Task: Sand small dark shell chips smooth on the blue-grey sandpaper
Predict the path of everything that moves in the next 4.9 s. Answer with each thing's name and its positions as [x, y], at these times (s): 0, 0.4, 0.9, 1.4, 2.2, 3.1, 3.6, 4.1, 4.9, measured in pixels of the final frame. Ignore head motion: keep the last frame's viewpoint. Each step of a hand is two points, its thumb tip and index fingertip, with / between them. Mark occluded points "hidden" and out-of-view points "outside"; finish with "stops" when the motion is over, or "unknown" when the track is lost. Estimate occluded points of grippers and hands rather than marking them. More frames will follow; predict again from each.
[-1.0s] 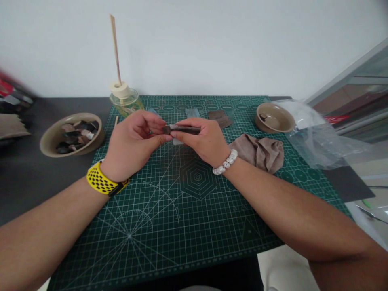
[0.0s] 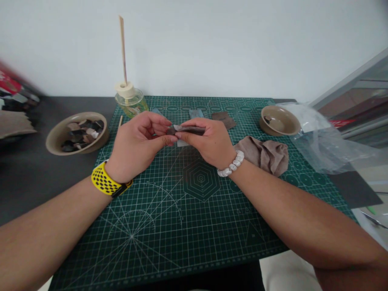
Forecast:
left hand: [177, 140]/[169, 128] [176, 140]/[164, 128] [177, 139]/[162, 127] [177, 140]/[158, 127] [176, 138]/[160, 131] [176, 139]/[162, 131] [176, 140]/[164, 130] [177, 137]/[173, 129] [178, 137]/[174, 129]

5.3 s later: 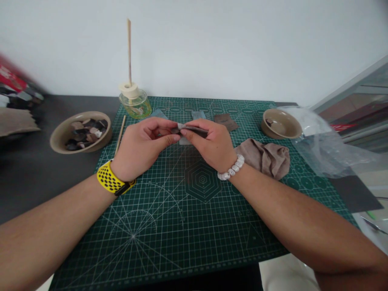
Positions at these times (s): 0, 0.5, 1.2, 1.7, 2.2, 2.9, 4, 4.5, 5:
small dark shell chip: [175, 131] [174, 132] [175, 132] [174, 131] [174, 132] hidden [174, 132] [180, 140] [183, 144]
worn blue-grey sandpaper piece: [187, 131] [188, 133] [188, 132] [188, 133] [187, 134] [189, 136] [181, 149] stops
left hand: [182, 138]/[178, 130] [180, 138]/[177, 132] [179, 138]/[176, 130] [180, 138]/[177, 130] [181, 138]/[178, 130] [174, 128]/[167, 125] [179, 141]/[173, 131] [182, 151]/[178, 138] [182, 154]/[179, 140]
right hand: [179, 132]/[176, 132] [178, 133]/[176, 133] [178, 134]/[176, 134] [177, 134]/[176, 134] [178, 135]/[175, 135] [182, 135]/[187, 130] [177, 139]/[180, 130] [175, 144]/[184, 138] [185, 151]/[186, 144]

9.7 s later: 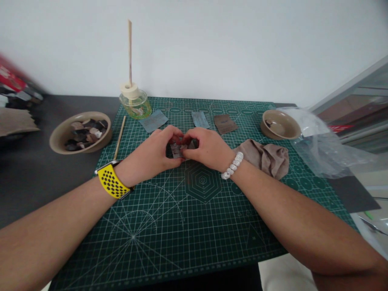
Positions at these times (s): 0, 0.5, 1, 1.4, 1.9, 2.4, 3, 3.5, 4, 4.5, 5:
right hand: [184, 153]/[181, 148] [186, 156]/[186, 149] [184, 157]/[181, 152] [184, 152]/[182, 148] [185, 155]/[185, 149] [184, 157]/[182, 152] [183, 156]/[180, 151] [185, 154]/[183, 149] [187, 160]/[186, 154] [185, 154]/[182, 149] [187, 154]/[186, 149]

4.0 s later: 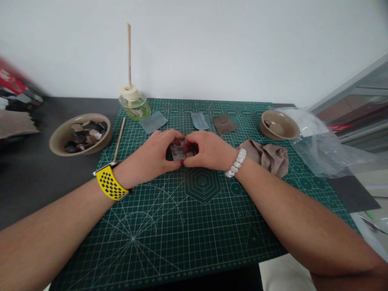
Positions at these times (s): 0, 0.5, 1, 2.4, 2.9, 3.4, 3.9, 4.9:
small dark shell chip: [189, 154] [186, 149] [188, 149] [183, 148] [185, 146] [187, 147] [184, 147] [178, 145]
left hand: [181, 162]/[184, 145] [178, 156]/[184, 144] [179, 155]/[185, 144] [180, 156]/[184, 143] [181, 156]/[184, 142] [179, 156]/[184, 142] [180, 155]/[183, 144] [178, 149]/[179, 147]
right hand: [187, 161]/[186, 155] [185, 154]/[182, 150] [186, 155]/[185, 149] [183, 153]/[180, 151] [185, 150]/[183, 148] [185, 151]/[185, 150] [183, 150]/[182, 149] [184, 152]/[186, 142]

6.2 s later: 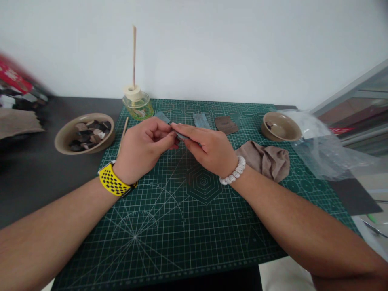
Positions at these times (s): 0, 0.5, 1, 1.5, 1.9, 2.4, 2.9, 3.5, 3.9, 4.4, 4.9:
right hand: [185, 138]/[166, 127] [185, 138]/[166, 127] [192, 137]/[171, 124] [191, 137]/[170, 122] [188, 139]/[169, 124] [189, 139]/[170, 123] [189, 140]/[167, 123] [190, 140]/[167, 124] [191, 139]/[169, 123] [190, 138]/[170, 123] [192, 136]/[173, 122]

